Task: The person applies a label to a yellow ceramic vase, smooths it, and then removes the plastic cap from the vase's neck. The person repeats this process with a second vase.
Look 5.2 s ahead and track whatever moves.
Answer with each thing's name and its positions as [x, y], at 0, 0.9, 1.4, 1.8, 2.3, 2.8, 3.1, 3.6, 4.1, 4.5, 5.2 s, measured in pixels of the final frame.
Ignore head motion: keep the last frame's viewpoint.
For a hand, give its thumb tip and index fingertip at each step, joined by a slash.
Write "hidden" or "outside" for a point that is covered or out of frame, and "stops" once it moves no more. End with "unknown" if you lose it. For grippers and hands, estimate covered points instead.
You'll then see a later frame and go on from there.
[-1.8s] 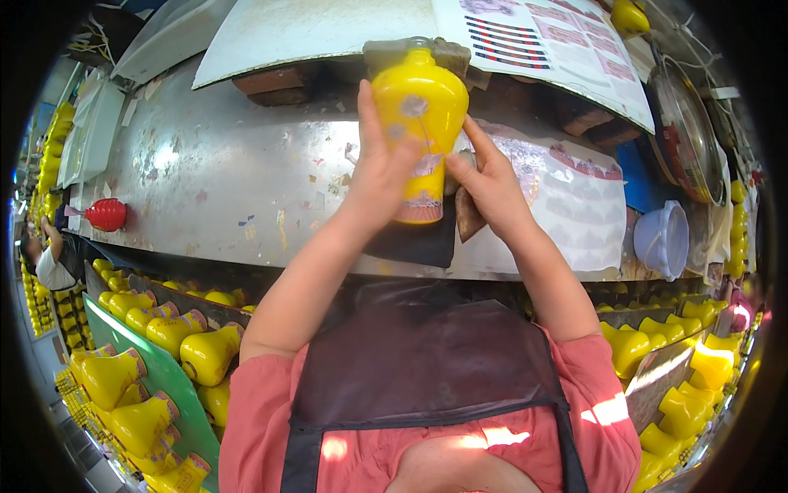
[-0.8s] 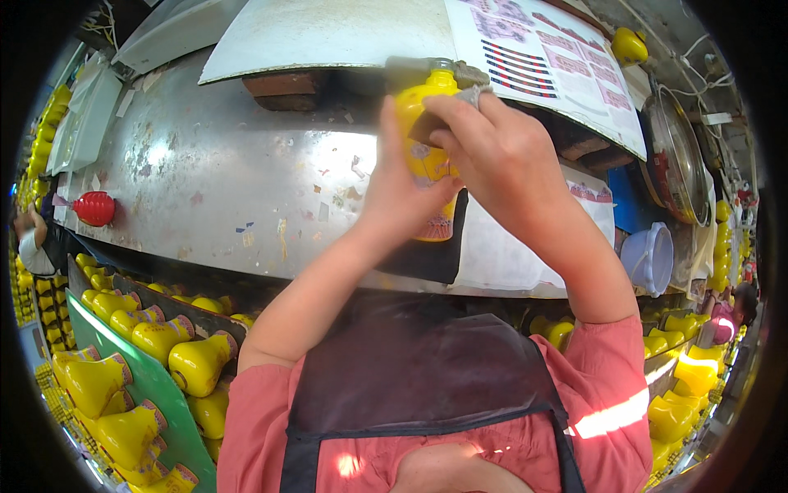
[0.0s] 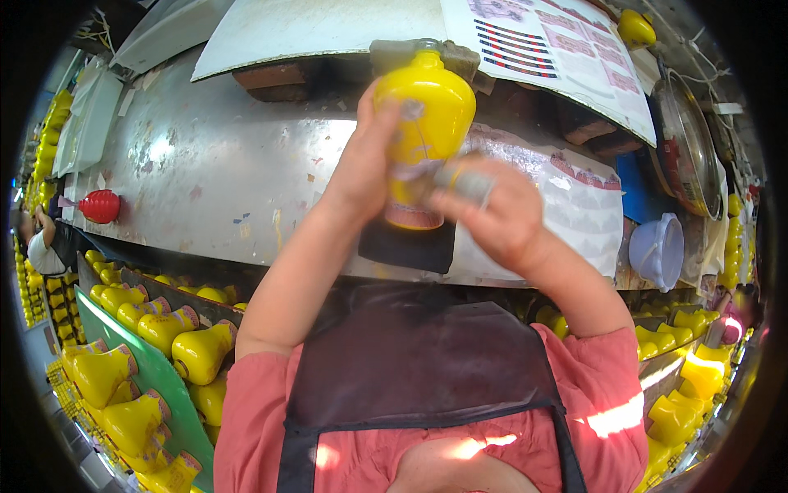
flat brown scraper: [431, 182] [429, 191] [422, 191] [446, 143] [477, 78] [451, 59] [450, 66] [449, 78] [420, 159] [415, 176] [418, 204]
left hand: [391, 97]/[395, 78] [409, 155]/[375, 103] [391, 159]/[382, 108] [381, 156]/[386, 113] [422, 149]/[381, 86] [419, 79]/[406, 66] [394, 76]/[406, 71] [407, 79]/[408, 67] [394, 74]/[406, 68] [393, 70]/[409, 66] [412, 91]/[399, 65]
right hand: [449, 202]/[435, 197] [451, 191]/[450, 169] [444, 203]/[423, 191] [418, 233]/[394, 215] [484, 86]/[482, 55] [468, 63]/[469, 41] [429, 178]/[410, 156] [458, 79]/[461, 59] [452, 171]/[433, 164] [437, 200]/[416, 191] [448, 214]/[433, 210]

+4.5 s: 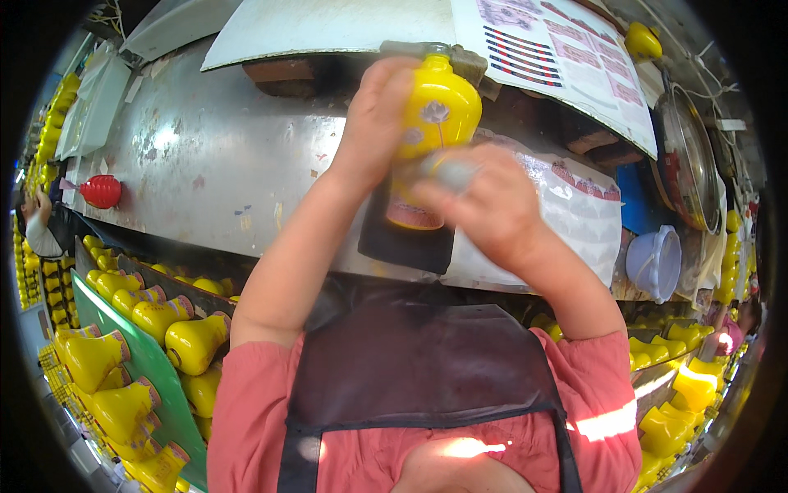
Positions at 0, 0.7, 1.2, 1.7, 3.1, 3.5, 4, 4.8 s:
flat brown scraper: [419, 175] [420, 203] [462, 180] [446, 196] [420, 204] [425, 226] [413, 196] [457, 62]
left hand: [402, 71]/[417, 67] [419, 92]/[408, 66] [424, 145]/[389, 86] [408, 199]/[387, 136] [423, 213]/[402, 149] [419, 213]/[395, 149] [421, 215]/[399, 153] [434, 228]/[397, 156]
right hand: [439, 200]/[419, 189] [449, 215]/[435, 210] [463, 192]/[474, 168] [450, 192]/[458, 167] [435, 204]/[429, 183] [447, 231]/[446, 237] [432, 190]/[414, 182] [456, 51]/[457, 33]

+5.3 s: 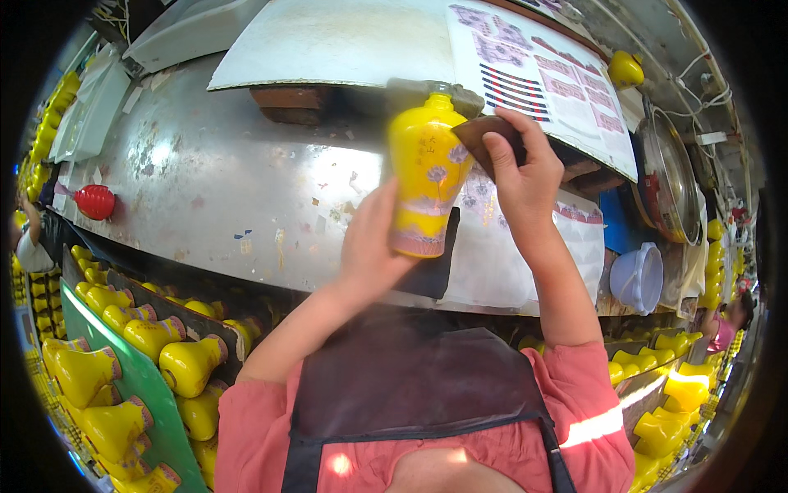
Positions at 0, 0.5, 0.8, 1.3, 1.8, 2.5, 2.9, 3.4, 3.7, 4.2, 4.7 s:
flat brown scraper: [485, 141] [477, 170] [418, 214] [430, 210] [480, 231] [484, 248] [481, 251] [479, 236] [483, 230] stops
left hand: [431, 246]/[396, 178] [423, 246]/[397, 177] [424, 230]/[397, 173] [436, 240]/[411, 173] [426, 243]/[396, 168] [432, 244]/[414, 175] [434, 245]/[416, 176] [425, 242]/[390, 174] [429, 247]/[396, 164] [443, 240]/[387, 163] [440, 243]/[398, 167]
right hand: [485, 138]/[494, 115] [481, 173]/[493, 160] [434, 222]/[423, 207] [445, 223]/[434, 213] [481, 180]/[478, 161] [483, 191]/[474, 138] [484, 193]/[475, 139] [477, 181]/[477, 144] [482, 169]/[461, 161] [484, 156]/[447, 174] [487, 155]/[446, 174]

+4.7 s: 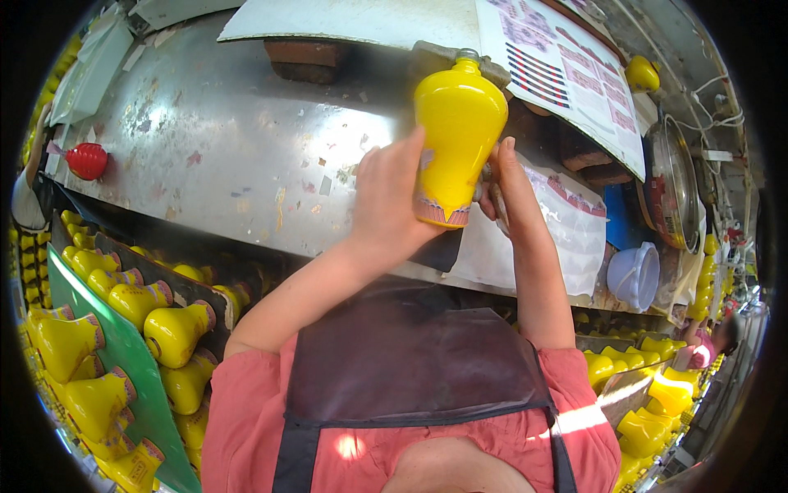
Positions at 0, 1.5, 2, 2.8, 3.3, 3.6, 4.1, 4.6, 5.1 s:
flat brown scraper: [499, 207] [501, 194] [489, 211] [500, 229] [499, 218] [497, 214] [496, 211] [503, 192] [499, 194]
left hand: [451, 215]/[420, 130] [418, 71]/[440, 69] [399, 77]/[432, 74] [419, 112]/[433, 82] [423, 99]/[429, 78] [422, 100]/[430, 80] [422, 102]/[426, 81] [424, 104]/[425, 82] [413, 98]/[427, 87]
right hand: [506, 131]/[461, 147] [490, 124]/[490, 98] [478, 145]/[487, 104] [486, 170]/[496, 115] [486, 156]/[490, 110] [486, 150]/[483, 112] [484, 141]/[483, 109] [496, 141]/[493, 103] [479, 151]/[483, 102]

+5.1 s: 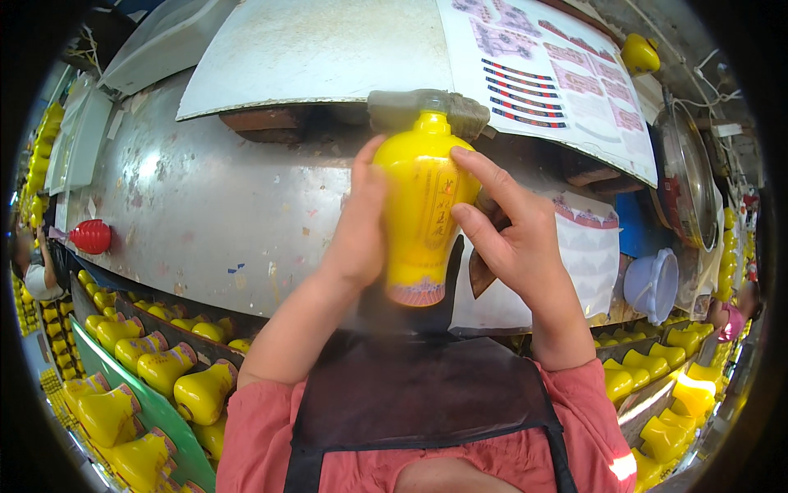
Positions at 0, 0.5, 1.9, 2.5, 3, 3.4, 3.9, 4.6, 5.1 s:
flat brown scraper: [485, 263] [483, 272] [480, 264] [474, 263] [473, 260] [482, 275] [480, 284] [462, 286] [456, 287]
left hand: [378, 163]/[396, 136] [345, 170]/[361, 136] [428, 213]/[377, 143] [420, 210]/[377, 143] [420, 212]/[371, 139] [433, 254]/[371, 155] [395, 226]/[390, 174] [400, 222]/[366, 162] [425, 231]/[385, 166]
right hand: [461, 212]/[458, 155] [470, 206]/[479, 150] [452, 216]/[477, 149] [443, 217]/[476, 145] [441, 216]/[474, 143] [460, 215]/[482, 148] [460, 229]/[482, 160] [453, 228]/[483, 161] [436, 230]/[483, 158]

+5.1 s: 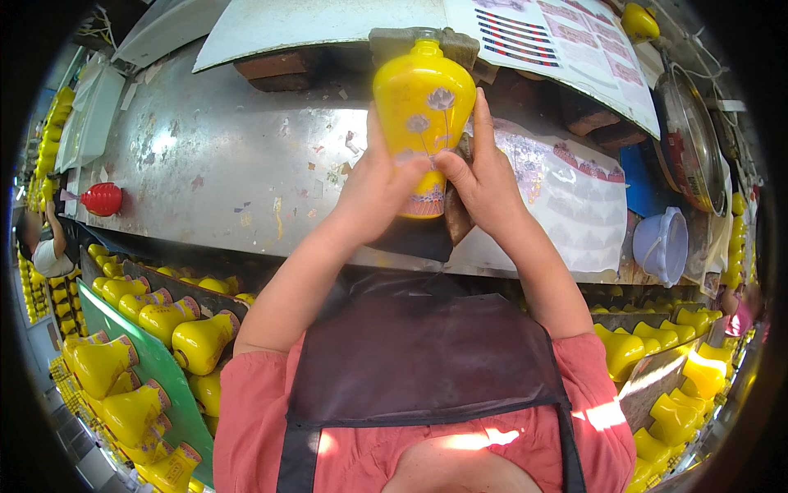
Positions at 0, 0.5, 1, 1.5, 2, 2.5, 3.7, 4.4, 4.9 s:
flat brown scraper: [458, 217] [456, 217] [464, 213] [472, 216] [478, 206] [476, 200] [462, 111] [446, 142] [444, 168]
left hand: [424, 150]/[386, 100] [411, 148]/[397, 106] [396, 122]/[378, 95] [426, 150]/[375, 97] [429, 144]/[378, 93] [443, 156]/[375, 90] [441, 166]/[366, 90] [381, 85]/[413, 76] [381, 88]/[409, 80]
right hand: [436, 156]/[480, 94] [417, 162]/[480, 91] [433, 162]/[481, 94] [442, 164]/[479, 98] [453, 145]/[491, 84] [451, 144]/[479, 73] [474, 123]/[478, 92] [468, 160]/[461, 149] [452, 167]/[458, 147]

